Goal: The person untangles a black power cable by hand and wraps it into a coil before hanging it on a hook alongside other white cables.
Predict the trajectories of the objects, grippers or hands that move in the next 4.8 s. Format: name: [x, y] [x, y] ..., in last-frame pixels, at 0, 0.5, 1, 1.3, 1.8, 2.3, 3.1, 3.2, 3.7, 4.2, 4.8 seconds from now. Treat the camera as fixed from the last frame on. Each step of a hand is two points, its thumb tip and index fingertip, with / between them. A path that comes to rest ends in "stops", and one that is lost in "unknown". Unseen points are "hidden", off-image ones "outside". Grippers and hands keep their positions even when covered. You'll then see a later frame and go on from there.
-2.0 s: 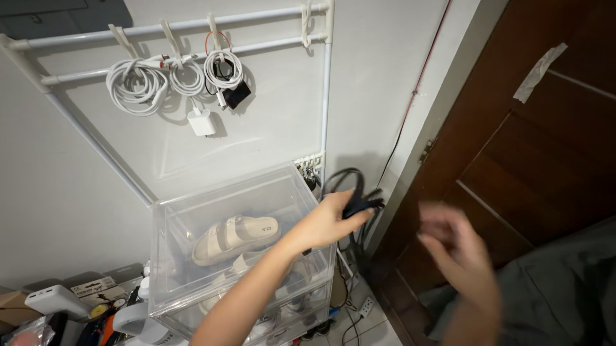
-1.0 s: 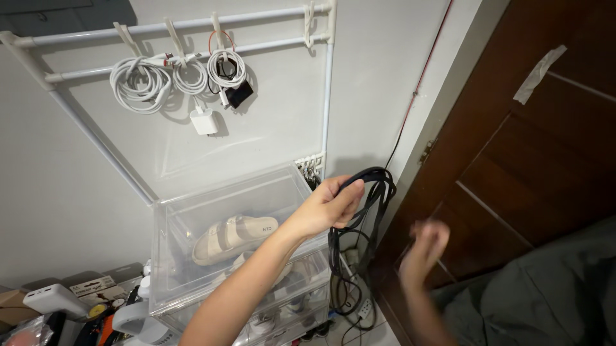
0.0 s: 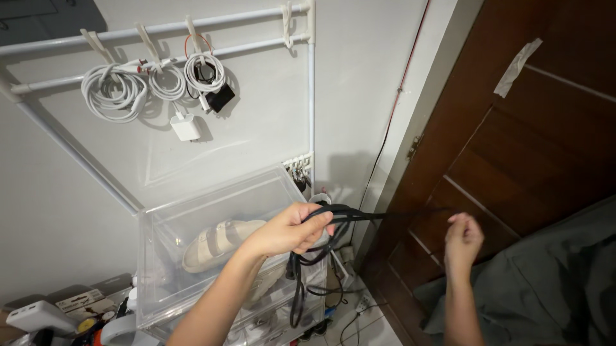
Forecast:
black power extension cable: [322, 235] [321, 237] [348, 250] [349, 242] [333, 178] [355, 193] [287, 241] [279, 245] [314, 207] [321, 201] [300, 185]
left hand: [328, 216]/[326, 234] [313, 215]/[312, 234] [365, 218]/[360, 239] [370, 210]/[366, 233] [336, 160]/[333, 181] [357, 178]/[348, 196] [281, 227]/[275, 245] [270, 227]/[262, 247] [321, 183]/[320, 203] [310, 167]/[324, 180] [294, 162]/[300, 183]
right hand: [464, 215]/[452, 222] [408, 236]/[407, 243] [377, 227]/[379, 223] [378, 222]/[383, 218] [361, 302]/[366, 298] [392, 232]/[384, 225] [468, 188]/[459, 190] [420, 209]/[418, 217] [341, 242]/[337, 230] [333, 246]/[337, 238] [338, 314]/[336, 310]

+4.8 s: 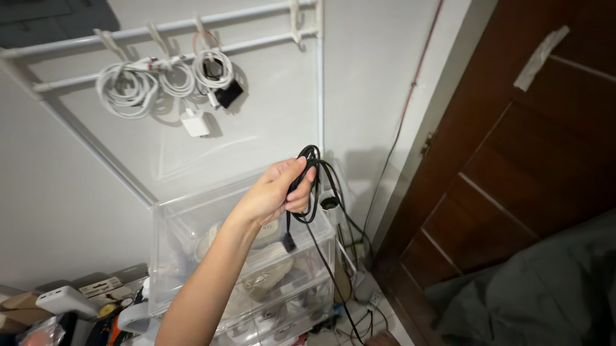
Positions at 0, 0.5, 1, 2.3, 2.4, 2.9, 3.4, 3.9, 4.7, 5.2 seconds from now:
black power extension cable: [308, 185] [324, 203] [277, 214] [299, 159] [315, 160] [239, 127] [341, 214] [284, 170] [358, 215] [393, 203]
left hand: [302, 162]/[308, 182] [330, 185]/[325, 207] [279, 197]/[281, 216] [299, 143]/[307, 163] [308, 138]/[319, 160] [219, 95]/[244, 80] [343, 214]/[347, 230] [263, 164]/[286, 166] [358, 222]/[328, 237] [398, 164]/[370, 195]
right hand: [347, 315]/[345, 311] [349, 209]/[347, 202] [454, 179]/[440, 197] [388, 224]/[380, 217] [370, 233]/[368, 214] [392, 254]/[386, 253] [426, 188]/[418, 196] [365, 223]/[358, 222] [428, 190]/[420, 193] [396, 264]/[395, 270]

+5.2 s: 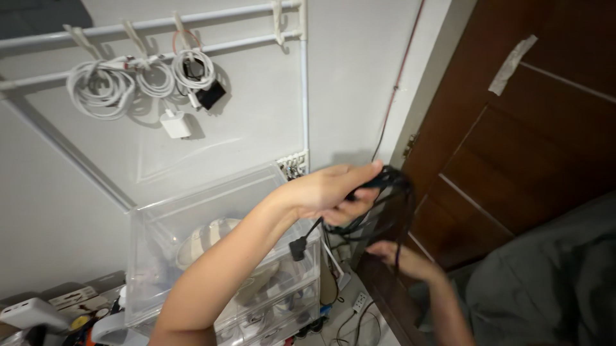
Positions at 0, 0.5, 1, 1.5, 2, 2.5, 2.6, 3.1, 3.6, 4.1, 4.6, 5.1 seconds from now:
black power extension cable: [375, 200] [353, 172] [385, 219] [363, 216] [344, 212] [308, 149] [311, 150] [363, 202] [351, 179] [364, 172] [354, 203] [370, 180]
left hand: [378, 162]/[351, 194] [326, 130]/[332, 164] [390, 189]/[386, 225] [371, 183]/[361, 207] [357, 185]/[353, 203] [274, 126]/[285, 140] [301, 141]/[303, 146] [359, 189]/[354, 210] [333, 147]/[325, 176] [387, 201]/[367, 186] [369, 214]/[357, 202] [377, 194]/[374, 188]
right hand: [380, 259]/[379, 265] [394, 249]/[391, 257] [433, 220]/[432, 219] [394, 204]/[380, 203] [364, 195]/[360, 193] [373, 254]/[372, 257] [379, 261]/[376, 260] [381, 173]/[386, 176] [373, 231]/[374, 232] [391, 226]/[389, 236] [396, 213]/[390, 206] [415, 205]/[408, 192]

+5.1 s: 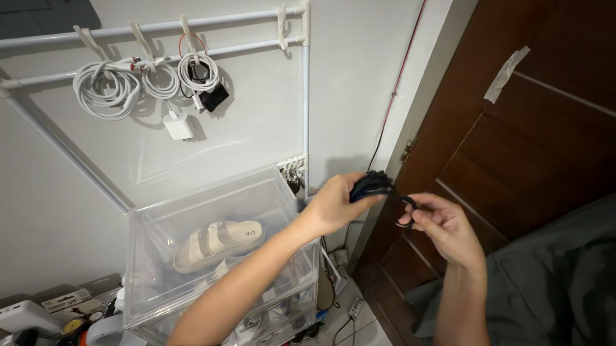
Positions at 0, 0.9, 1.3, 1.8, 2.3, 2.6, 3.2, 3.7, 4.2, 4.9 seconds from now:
black power extension cable: [372, 187] [384, 185] [383, 188] [394, 192] [390, 199] [378, 207] [371, 215] [386, 197] [391, 212] [393, 212]
left hand: [380, 201]/[376, 195] [392, 198]/[395, 192] [391, 203]/[390, 195] [399, 204]/[393, 199] [391, 215]/[386, 206] [376, 218]/[362, 217] [374, 221]/[372, 223] [366, 203]/[370, 196] [395, 210]/[381, 224] [399, 223]/[398, 214]
right hand: [416, 213]/[408, 200] [408, 210]/[400, 202] [424, 219]/[417, 217] [461, 227]/[437, 237] [442, 247]/[435, 253] [417, 236]/[403, 222] [378, 217]/[365, 203] [418, 190]/[413, 197] [407, 218]/[397, 203] [412, 260]/[411, 262]

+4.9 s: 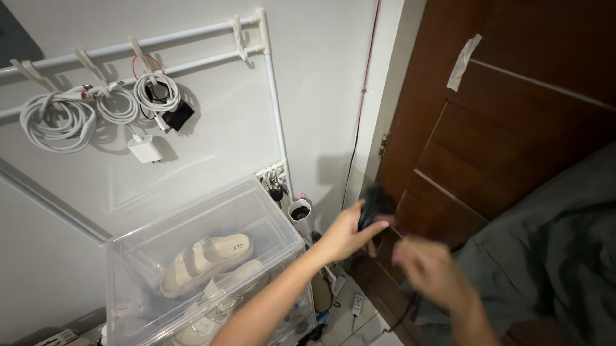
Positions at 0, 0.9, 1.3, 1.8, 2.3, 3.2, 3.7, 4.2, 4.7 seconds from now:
black power extension cable: [375, 210] [349, 205] [382, 233] [397, 233] [363, 159] [385, 148] [396, 193] [418, 229] [382, 135]
left hand: [382, 221]/[380, 211] [366, 221]/[357, 213] [380, 211]/[390, 228] [391, 214]/[382, 225] [390, 175]/[380, 165] [380, 122]/[373, 147] [410, 195]/[403, 196] [421, 231]/[411, 232] [403, 146]/[400, 149]
right hand: [399, 255]/[398, 258] [372, 283]/[376, 294] [389, 229]/[389, 231] [403, 265]/[398, 256] [416, 293]/[412, 293] [408, 242]/[407, 254] [419, 199]/[416, 198] [429, 206]/[428, 196] [390, 249]/[389, 252]

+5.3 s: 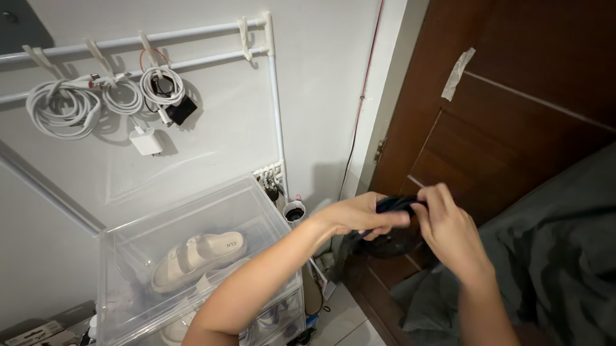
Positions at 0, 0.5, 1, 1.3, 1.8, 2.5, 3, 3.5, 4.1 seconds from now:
black power extension cable: [393, 223] [357, 186] [336, 165] [334, 155] [320, 167] [302, 159] [295, 155] [270, 115] [252, 79]
left hand: [405, 221]/[391, 228] [363, 182]/[364, 182] [307, 178]/[312, 174] [288, 185]/[298, 184] [309, 158]/[308, 149] [282, 163]/[282, 144] [290, 162]/[284, 163] [262, 132]/[265, 134] [239, 77]/[234, 78]
right hand: [414, 206]/[424, 200] [361, 177]/[360, 167] [347, 142]/[341, 140] [350, 134]/[349, 131] [332, 151]/[332, 152] [316, 135]/[314, 140] [302, 131]/[303, 128] [270, 87]/[271, 91] [257, 47]/[258, 61]

